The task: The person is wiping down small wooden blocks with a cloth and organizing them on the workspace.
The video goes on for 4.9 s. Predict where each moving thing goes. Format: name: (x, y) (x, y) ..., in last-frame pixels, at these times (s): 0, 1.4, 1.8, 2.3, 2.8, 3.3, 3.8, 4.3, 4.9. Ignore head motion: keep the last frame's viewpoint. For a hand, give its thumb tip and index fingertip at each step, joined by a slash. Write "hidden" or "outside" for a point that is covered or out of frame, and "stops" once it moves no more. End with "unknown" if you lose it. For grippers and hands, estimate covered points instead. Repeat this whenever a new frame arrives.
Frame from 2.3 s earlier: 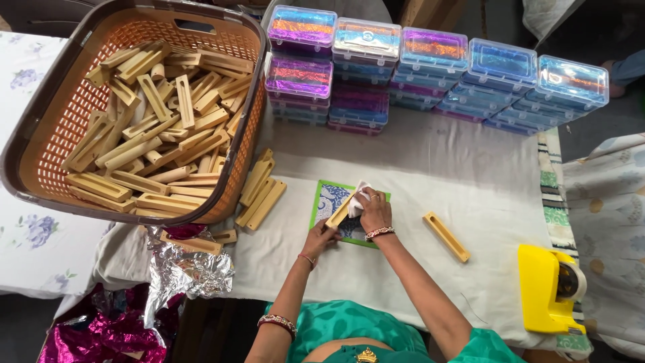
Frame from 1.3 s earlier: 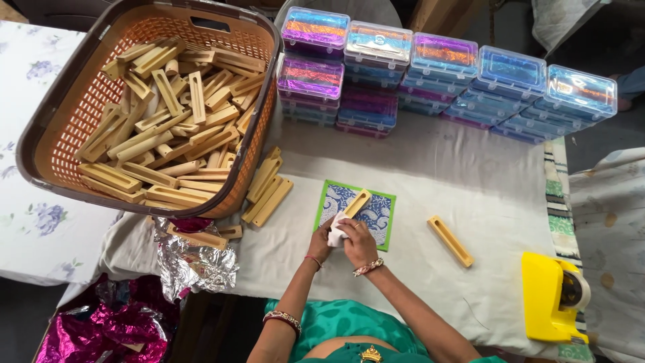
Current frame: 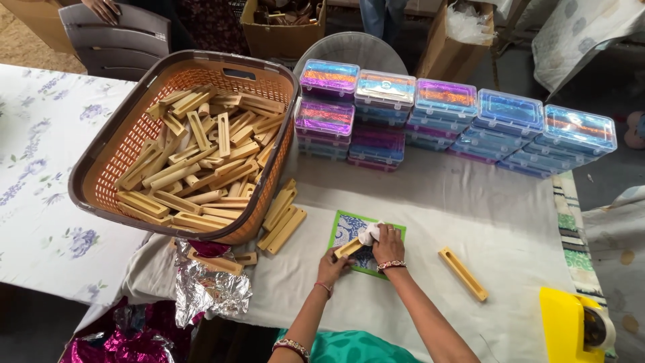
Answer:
white wiping cloth: (370, 234) (385, 247) (375, 234) (357, 247) (391, 237) (381, 242) (362, 258) (352, 249) (387, 239)
slotted wooden block: (354, 245) (370, 240) (367, 238) (356, 255) (363, 248) (365, 252) (367, 248) (368, 248) (360, 249)
left hand: (348, 256)/(345, 246) (363, 248)/(350, 212) (376, 249)/(358, 214) (348, 267)/(340, 251) (355, 264)/(349, 246) (356, 267)/(345, 240) (352, 263)/(345, 239) (357, 261)/(346, 234) (347, 263)/(335, 244)
right hand: (378, 240)/(379, 224) (384, 242)/(384, 239) (375, 241)/(381, 229) (356, 251)/(363, 240) (387, 235)/(391, 235) (384, 253)/(379, 241) (365, 264)/(361, 254) (357, 259)/(359, 243) (384, 237)/(388, 234)

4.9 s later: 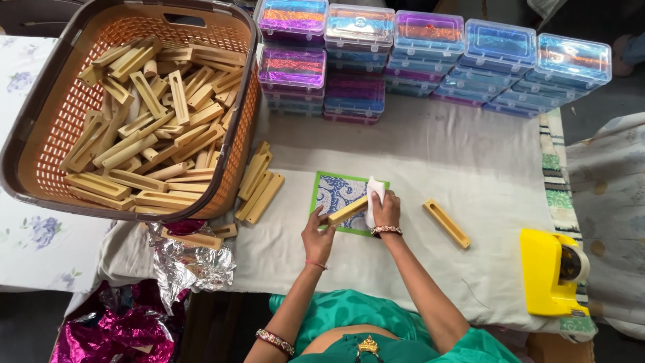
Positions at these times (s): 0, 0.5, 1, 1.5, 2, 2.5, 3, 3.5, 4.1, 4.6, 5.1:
white wiping cloth: (375, 197) (365, 199) (375, 195) (355, 204) (363, 204) (346, 209) (370, 190) (352, 218) (349, 221) (380, 205) (371, 204)
left hand: (336, 226)/(322, 208) (337, 225)/(330, 207) (339, 223)/(327, 210) (361, 216)/(336, 184) (353, 224)/(349, 224) (349, 224)/(349, 218) (348, 228)/(339, 215) (347, 223)/(343, 219) (340, 226)/(343, 208) (347, 224)/(340, 204) (343, 226)/(336, 210)
right hand: (371, 195)/(376, 191) (363, 205)/(367, 193) (375, 193)/(381, 194) (356, 212)/(357, 199) (364, 208)/(366, 202) (347, 215)/(349, 204) (370, 191)/(376, 189) (354, 226)/(355, 213) (354, 227)/(349, 215) (379, 211)/(378, 201) (376, 214)/(372, 195)

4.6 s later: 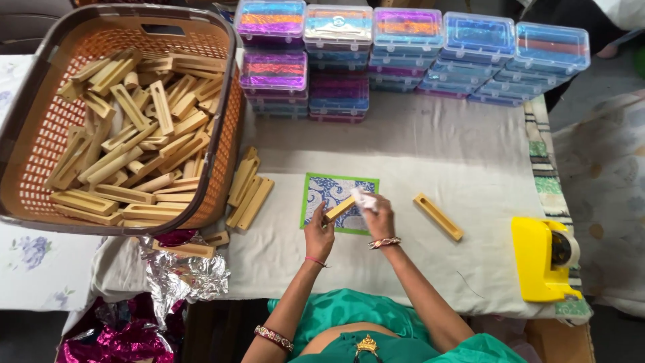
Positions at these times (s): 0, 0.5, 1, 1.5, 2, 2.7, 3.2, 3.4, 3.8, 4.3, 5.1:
white wiping cloth: (364, 200) (355, 199) (443, 242) (422, 219) (382, 221) (381, 220) (337, 212) (334, 217) (345, 209) (367, 190) (360, 186)
slotted wooden block: (342, 208) (339, 210) (423, 216) stops
slotted wooden block: (255, 204) (255, 204) (255, 204) (255, 204) (255, 204) (341, 206) (346, 201) (346, 203) (343, 206) (340, 204) (336, 201)
left hand: (333, 222)/(324, 202) (330, 224)/(321, 208) (319, 229)/(316, 216) (256, 230)/(237, 222) (256, 228)/(236, 222) (331, 225)/(324, 210) (325, 228)/(322, 213) (323, 229)/(322, 214) (328, 228)/(324, 213) (333, 221)/(327, 209) (327, 221)/(323, 209)
right hand: (363, 205)/(362, 195) (362, 209)/(356, 190) (437, 235)/(448, 232) (417, 219)/(430, 209) (378, 237)/(381, 218) (383, 225)/(384, 215) (347, 226)/(339, 207) (345, 229)/(331, 212) (354, 223)/(345, 202) (372, 198)/(367, 180) (370, 195)/(360, 184)

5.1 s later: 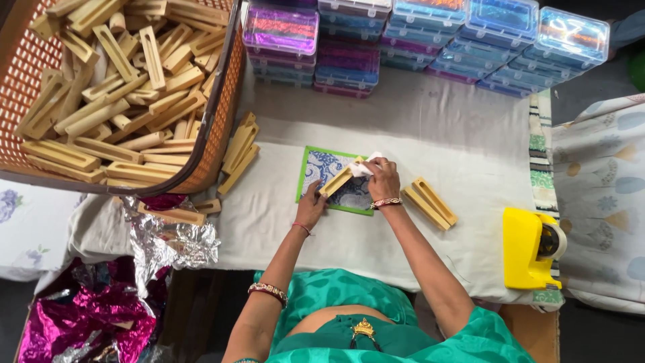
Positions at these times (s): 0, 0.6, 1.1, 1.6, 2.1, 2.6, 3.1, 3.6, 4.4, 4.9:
white wiping cloth: (365, 165) (336, 191) (332, 183) (346, 178) (325, 190) (332, 190) (338, 173) (366, 151) (353, 155) (334, 165)
left hand: (327, 196)/(324, 184) (327, 204)/(325, 184) (328, 203)/(326, 188) (330, 203)/(327, 185) (325, 203)/(325, 186) (328, 202)/(324, 181) (324, 200)/(326, 185) (321, 192)/(324, 189) (327, 199)/(323, 181) (319, 191)/(325, 200)
right hand: (374, 175)/(365, 162) (344, 189)/(339, 186) (343, 194)/(335, 184) (352, 182)/(343, 177) (336, 200)/(324, 188) (345, 205)/(333, 185) (349, 188)/(338, 168) (370, 164)/(367, 145) (359, 166)/(351, 150) (344, 181)/(331, 161)

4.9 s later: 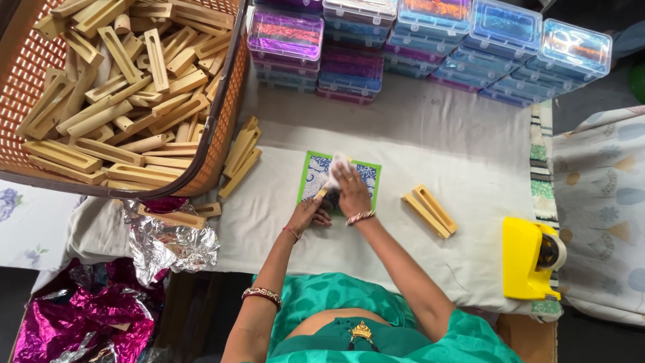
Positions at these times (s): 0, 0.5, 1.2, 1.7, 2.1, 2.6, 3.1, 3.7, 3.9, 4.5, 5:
white wiping cloth: (337, 171) (322, 189) (325, 198) (359, 175) (351, 195) (360, 196) (354, 191) (362, 186) (348, 184) (362, 189) (341, 193)
slotted wooden block: (333, 182) (335, 178) (344, 186) (340, 193) (340, 194) (346, 194) (344, 194) (350, 193) (342, 193) (346, 191) (337, 196)
left hand: (321, 197)/(326, 206) (301, 188)/(322, 197) (327, 211)/(326, 202) (330, 209)/(323, 194) (332, 206)/(326, 193) (340, 204)/(339, 189) (354, 203)/(340, 165) (347, 206)/(341, 183) (345, 204)/(338, 182) (337, 200)/(330, 179) (335, 202)/(330, 188)
right hand: (346, 187)/(334, 167) (335, 202)/(319, 187) (336, 212)/(322, 199) (366, 187)/(360, 172) (357, 203)/(348, 191) (367, 203)/(358, 192) (353, 201)/(354, 184) (359, 182)/(357, 181) (348, 189)/(348, 184) (370, 195)/(362, 185) (345, 194)/(340, 188)

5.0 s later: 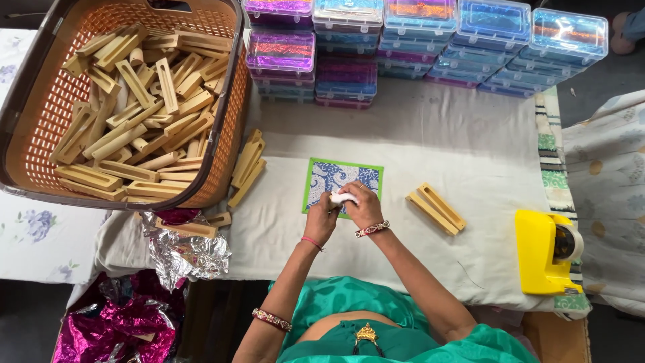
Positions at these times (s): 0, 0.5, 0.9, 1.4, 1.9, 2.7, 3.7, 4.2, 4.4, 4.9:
white wiping cloth: (343, 198) (349, 199) (344, 194) (345, 190) (348, 188) (358, 185) (361, 180) (341, 195) (374, 176) (360, 179)
left hand: (339, 207)/(333, 193) (341, 207)/(335, 194) (345, 202)/(340, 193) (338, 196)/(328, 184) (328, 206)/(327, 196) (331, 211)/(324, 196) (335, 209)/(331, 197) (333, 212)/(333, 208) (332, 203)/(325, 189) (332, 209)/(329, 194)
right hand: (346, 198)/(341, 192) (350, 199)/(345, 193) (355, 211)/(341, 199) (357, 206)/(350, 190) (356, 200)/(347, 186) (372, 197)/(362, 181) (371, 190)/(362, 175) (355, 202)/(341, 189) (385, 185)/(377, 174) (366, 181)/(357, 177)

